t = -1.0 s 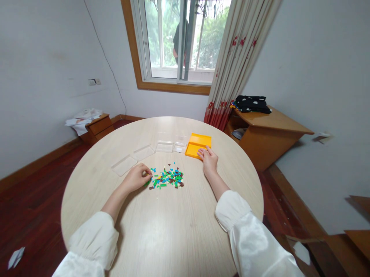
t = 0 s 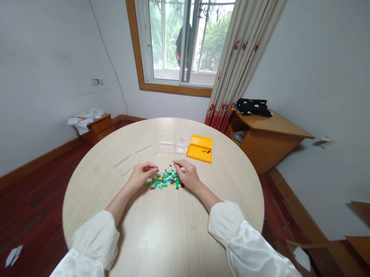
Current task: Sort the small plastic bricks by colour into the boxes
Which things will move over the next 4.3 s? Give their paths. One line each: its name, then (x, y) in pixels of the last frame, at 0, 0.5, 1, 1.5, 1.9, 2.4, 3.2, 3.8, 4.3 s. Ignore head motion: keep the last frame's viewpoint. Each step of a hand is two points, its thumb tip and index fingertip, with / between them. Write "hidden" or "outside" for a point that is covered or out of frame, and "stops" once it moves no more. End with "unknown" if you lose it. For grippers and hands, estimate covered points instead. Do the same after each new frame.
small brown brick: (157, 168) (162, 175) (178, 163) (197, 158) hidden hidden hidden hidden hidden
left hand: (159, 170)/(157, 170) (164, 177)/(164, 177) (161, 170)/(160, 171) (156, 165)/(152, 175) (155, 164)/(149, 176) (160, 168)/(157, 172) (165, 177)/(167, 172) (161, 170)/(159, 174) (155, 165)/(153, 173)
right hand: (176, 166)/(171, 163) (165, 178)/(162, 177) (179, 164)/(179, 165) (197, 154)/(199, 154) (208, 152)/(206, 152) (189, 156)/(188, 153) (163, 179)/(160, 179) (195, 150)/(194, 159) (207, 153)/(199, 152)

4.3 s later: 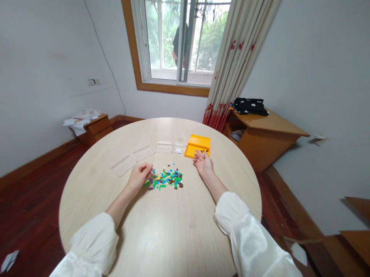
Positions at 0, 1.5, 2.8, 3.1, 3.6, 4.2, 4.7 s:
flat brown brick: (150, 189) (161, 176) hidden hidden hidden hidden hidden
left hand: (154, 165)/(151, 173) (161, 175)/(159, 176) (150, 170)/(152, 170) (149, 171)/(152, 168) (158, 175)/(164, 170) (157, 173)/(167, 169) (160, 171)/(164, 173)
right hand: (205, 152)/(198, 151) (163, 177)/(160, 175) (201, 153)/(194, 153) (196, 151)/(191, 153) (174, 169)/(167, 169) (175, 168)/(167, 164) (171, 169)/(166, 169)

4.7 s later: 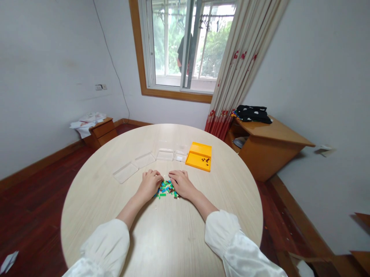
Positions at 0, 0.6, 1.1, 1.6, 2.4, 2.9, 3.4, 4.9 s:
small dark brown brick: (175, 170) (181, 165) (203, 160) hidden hidden hidden hidden hidden
tiny brown brick: hidden hidden hidden (164, 179) (168, 179) (199, 161) (196, 160) (196, 160)
left hand: (160, 180)/(164, 182) (161, 181)/(163, 183) (161, 182)/(162, 184) (166, 179)/(164, 179) (169, 180)/(164, 180) (165, 181)/(166, 184) (169, 186)/(170, 180) (159, 176)/(159, 177)
right hand: (171, 179)/(166, 178) (181, 168)/(180, 165) (202, 160)/(202, 157) (180, 172)/(176, 169) (171, 179)/(167, 180) (200, 163)/(197, 161) (204, 163)/(202, 158) (183, 171)/(181, 172)

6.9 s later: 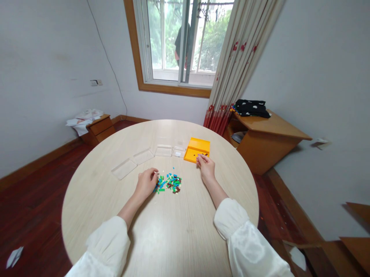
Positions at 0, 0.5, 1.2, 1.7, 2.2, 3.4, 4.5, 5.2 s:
left hand: (156, 174)/(159, 173) (166, 182)/(168, 182) (167, 185)/(169, 186) (167, 186)/(169, 187) (166, 182)/(169, 181) (160, 172)/(161, 176) stops
right hand: (198, 155)/(198, 155) (191, 161)/(189, 157) (170, 188)/(169, 186) (172, 188)/(169, 187) (173, 188)/(169, 188) (169, 190)/(166, 191) (177, 176)/(173, 172) (179, 166)/(178, 166)

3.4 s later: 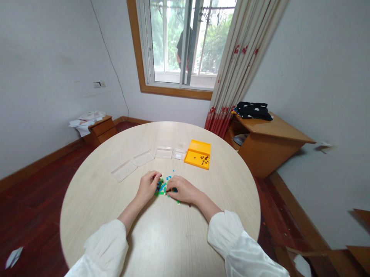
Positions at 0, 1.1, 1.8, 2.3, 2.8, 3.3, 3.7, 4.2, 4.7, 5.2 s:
small brown brick: hidden (176, 174) (178, 171) (188, 166) (198, 161) stops
small brown brick: hidden (161, 175) (161, 175) (162, 176) (165, 176) (173, 173) (195, 161) hidden hidden hidden
left hand: (160, 175)/(161, 179) (161, 175)/(162, 178) (162, 175)/(162, 179) (162, 175)/(162, 179) (165, 177)/(167, 181) (164, 177)/(166, 182) (164, 177)/(164, 182) (166, 185)/(169, 186) (170, 189)/(170, 189) (169, 188)/(170, 190)
right hand: (168, 193)/(166, 194) (177, 179)/(173, 176) (179, 169)/(177, 169) (203, 158)/(203, 157) (167, 180)/(164, 176) (173, 173)/(171, 173) (194, 161)/(195, 161) (196, 161)/(195, 159) (182, 193)/(184, 186) (182, 193)/(182, 190)

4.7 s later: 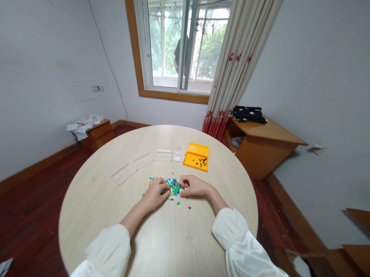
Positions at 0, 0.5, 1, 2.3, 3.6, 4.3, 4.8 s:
brown rectangular brick: (182, 192) (182, 192) (181, 186) (193, 160) stops
left hand: (170, 192)/(171, 192) (170, 191)/(170, 193) (170, 192)/(171, 193) (164, 180)/(166, 176) (167, 189)/(169, 187) (169, 191)/(170, 190) (168, 189)/(169, 192)
right hand: (183, 195)/(185, 188) (182, 196)/(182, 192) (181, 190)/(183, 188) (199, 161)/(199, 159) (180, 186)/(180, 186) (181, 186)/(179, 185) (185, 184)/(181, 185)

